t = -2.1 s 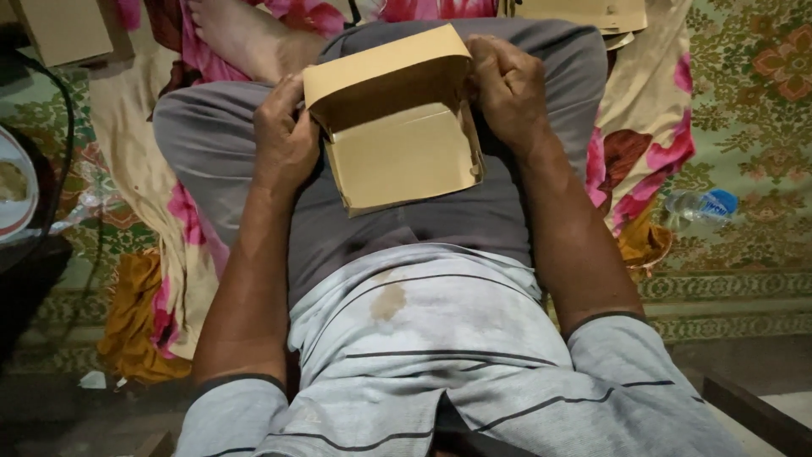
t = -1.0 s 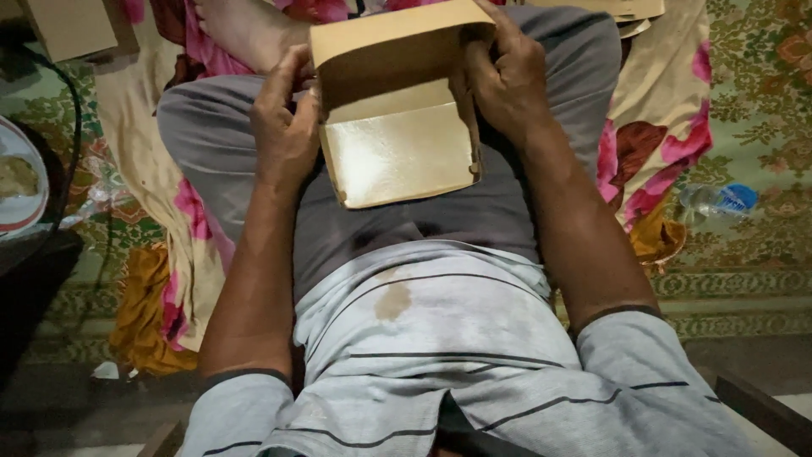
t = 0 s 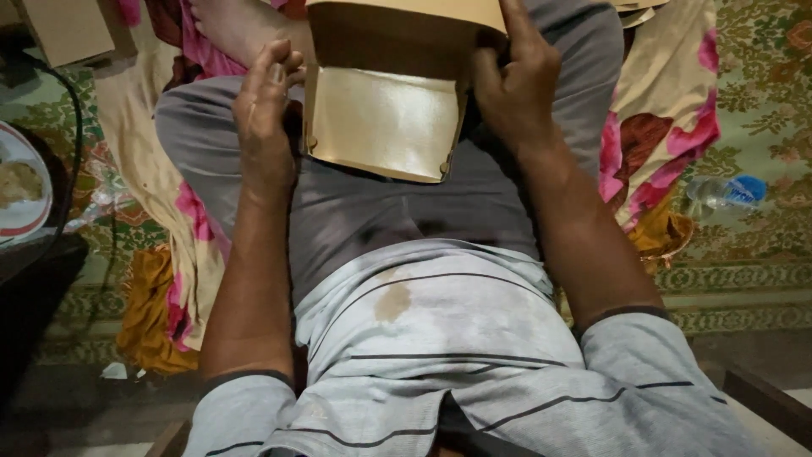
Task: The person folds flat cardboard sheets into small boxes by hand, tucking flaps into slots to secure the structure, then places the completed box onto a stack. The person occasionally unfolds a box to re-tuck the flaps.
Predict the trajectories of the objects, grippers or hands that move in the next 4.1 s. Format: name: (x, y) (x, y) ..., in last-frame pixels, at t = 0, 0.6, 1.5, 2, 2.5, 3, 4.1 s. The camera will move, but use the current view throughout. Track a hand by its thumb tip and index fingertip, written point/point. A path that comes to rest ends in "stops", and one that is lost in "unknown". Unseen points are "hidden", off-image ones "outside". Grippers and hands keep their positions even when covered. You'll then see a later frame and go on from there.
left hand: (276, 81)/(285, 43) (310, 86)/(308, 55) (312, 79)/(311, 56) (298, 74)/(304, 49) (294, 66)/(299, 42) (299, 72)/(302, 46) (305, 52)/(313, 25)
right hand: (489, 47)/outside (488, 36)/(488, 3) (467, 14)/(475, 16) (463, 14)/(478, 36) (465, 75)/(460, 36) (480, 77)/(466, 28) (446, 78)/(464, 11)

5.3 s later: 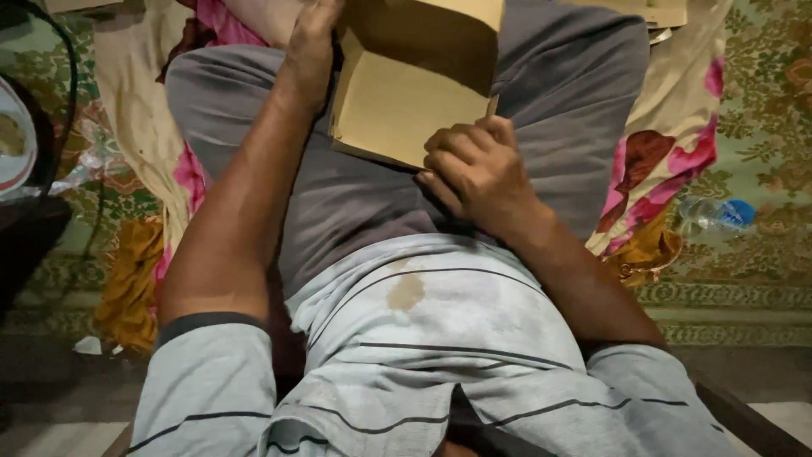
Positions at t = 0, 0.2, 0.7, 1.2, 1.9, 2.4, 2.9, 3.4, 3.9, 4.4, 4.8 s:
brown cardboard box: (414, 74) (415, 71) (418, 61) (414, 43) (418, 45) (417, 48) (425, 69) (427, 72) (417, 96) (411, 108) (424, 110)
left hand: outside outside outside/(363, 2) (338, 5)/(357, 16) outside/(361, 21) (332, 9)/outside (378, 96)/(373, 34) (372, 105)/(381, 45) (384, 120)/(391, 72) (396, 159)/(392, 83) (395, 162)/(394, 81)
right hand: (421, 168)/(431, 163) (433, 162)/(437, 161) (451, 121)/(463, 124) (471, 45)/(481, 53) unknown

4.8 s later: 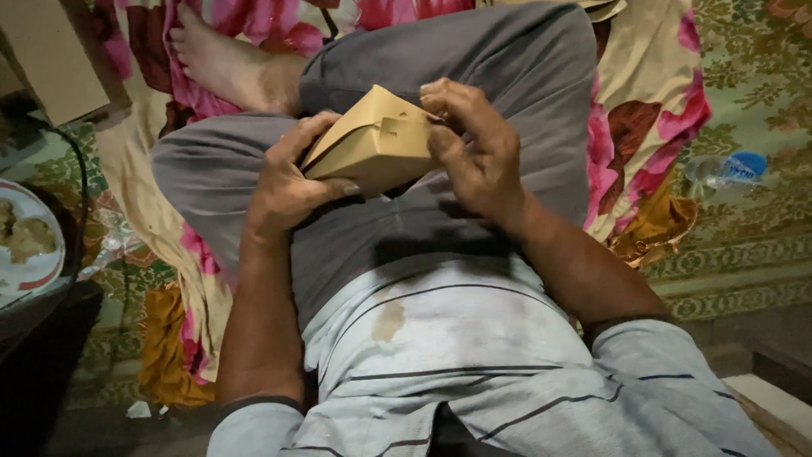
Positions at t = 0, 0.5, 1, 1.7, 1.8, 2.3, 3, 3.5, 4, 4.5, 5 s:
brown cardboard box: (373, 142) (376, 143) (370, 150) (370, 151) (372, 152) (374, 140) (370, 139) (370, 132) (365, 127) (363, 123) (367, 120)
left hand: (365, 193)/(344, 120) (350, 192)/(342, 115) (336, 167)/(344, 122) (345, 154)/(354, 114) (354, 155)/(359, 113) (353, 127)/(358, 116) (350, 120)/(356, 112) (352, 121)/(351, 111) (353, 125)/(342, 113) (350, 121)/(337, 110) (397, 165)/(338, 97)
right hand: (430, 131)/(421, 105) (400, 165)/(410, 118) (388, 179)/(393, 148) (390, 180)/(389, 156) (387, 182)/(385, 156) (389, 178)/(385, 159) (386, 174)/(383, 151) (382, 166)/(394, 135) (382, 141)/(390, 113) (385, 137)/(390, 105) (390, 134)/(395, 98)

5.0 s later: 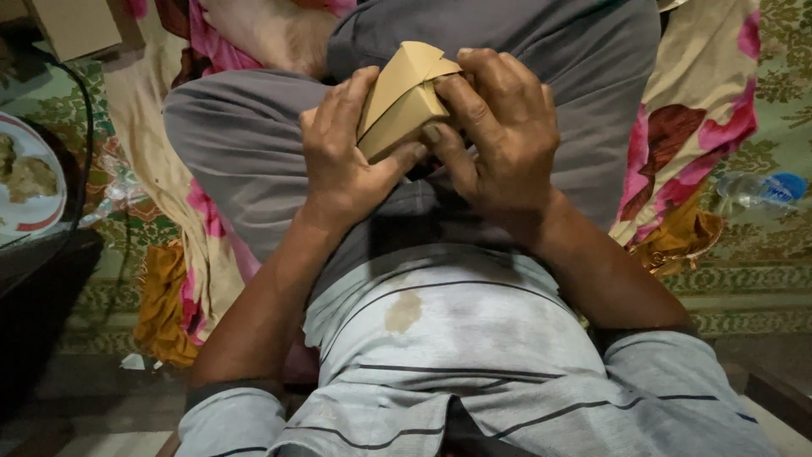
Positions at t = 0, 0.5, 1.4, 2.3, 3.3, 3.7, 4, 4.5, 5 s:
brown cardboard box: (403, 99) (413, 105) (412, 122) (399, 125) (401, 128) (399, 128) (401, 123) (412, 123) (415, 123)
left hand: (426, 150)/(375, 70) (417, 151)/(368, 76) (368, 136)/(363, 87) (346, 117)/(361, 83) (388, 91)/(398, 60) (393, 68)/(387, 55) (391, 61)/(392, 55) (390, 69)/(395, 61) (401, 62)/(405, 55)
right hand: (427, 118)/(440, 79) (477, 102)/(492, 56) (464, 122)/(479, 84) (426, 164)/(445, 114) (430, 164)/(442, 119) (429, 165)/(434, 122) (420, 178)/(442, 117) (392, 191)/(431, 121) (396, 192)/(420, 145)

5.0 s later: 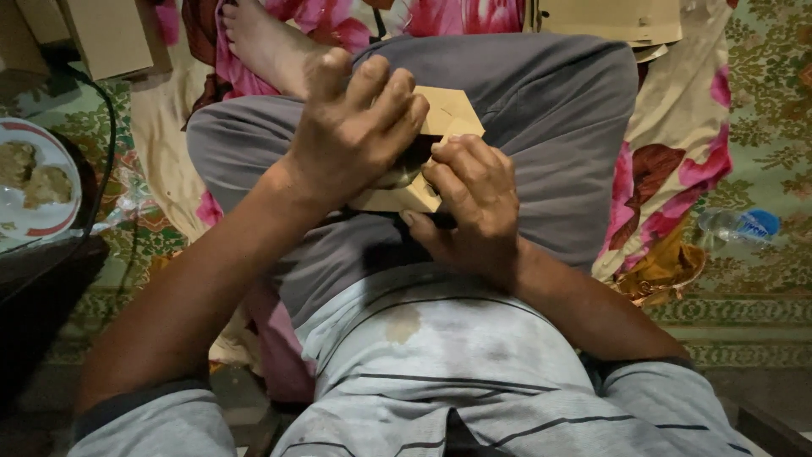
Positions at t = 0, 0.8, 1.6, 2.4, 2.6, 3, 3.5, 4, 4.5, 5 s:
brown cardboard box: (421, 147) (410, 148) (415, 137) (427, 120) (429, 120) (411, 132) (406, 131) (412, 97) (399, 109) (399, 110)
left hand: (412, 93)/(416, 88) (407, 81)/(402, 63) (407, 113)/(384, 33) (415, 185)/(395, 108) (414, 173)/(391, 104) (371, 133)/(378, 102) (334, 121)/(361, 86) (326, 126)/(354, 88) (375, 160)/(353, 89) (392, 184)/(361, 128)
right hand: (400, 210)/(425, 167) (415, 219)/(425, 190) (436, 185)/(444, 156) (467, 121)/(493, 96) (465, 117)/(501, 53) (462, 77)/(465, 42) (429, 54)/(433, 60) (467, 11)/(470, 57) (444, 46)/(443, 34) (410, 156)/(408, 97)

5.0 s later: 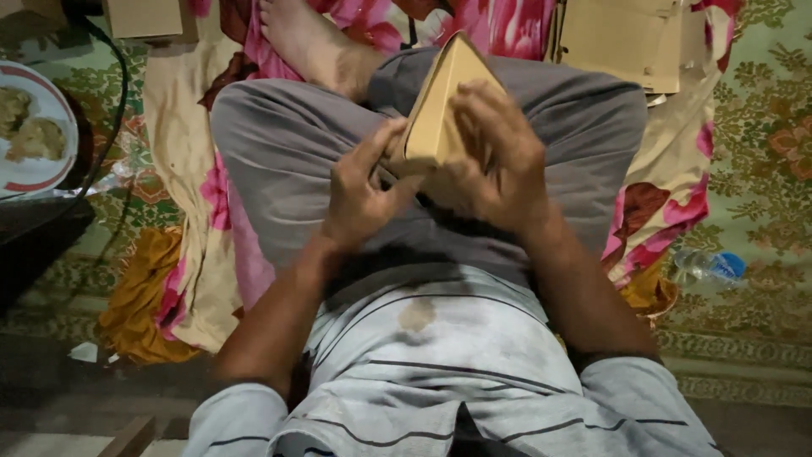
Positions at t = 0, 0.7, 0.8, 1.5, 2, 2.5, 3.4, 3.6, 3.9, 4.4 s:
brown cardboard box: (444, 112) (418, 165) (419, 162) (423, 161) (421, 161) (420, 156) (418, 160) (417, 159) (421, 156) (423, 162)
left hand: (421, 181)/(403, 123) (405, 194)/(400, 168) (403, 191)/(409, 170) (412, 186)/(439, 184) (415, 196)/(430, 194) (415, 193)/(431, 195) (409, 190)/(421, 190) (408, 190)/(411, 168) (379, 165)/(359, 131) (396, 173)/(377, 131)
right hand: (450, 155)/(458, 100) (449, 225)/(449, 194) (452, 222)/(450, 193) (452, 208)/(450, 188) (445, 215)/(439, 199) (450, 213)/(446, 191) (438, 228)/(426, 210) (439, 231)/(425, 209) (443, 219)/(440, 187) (461, 177)/(468, 147)

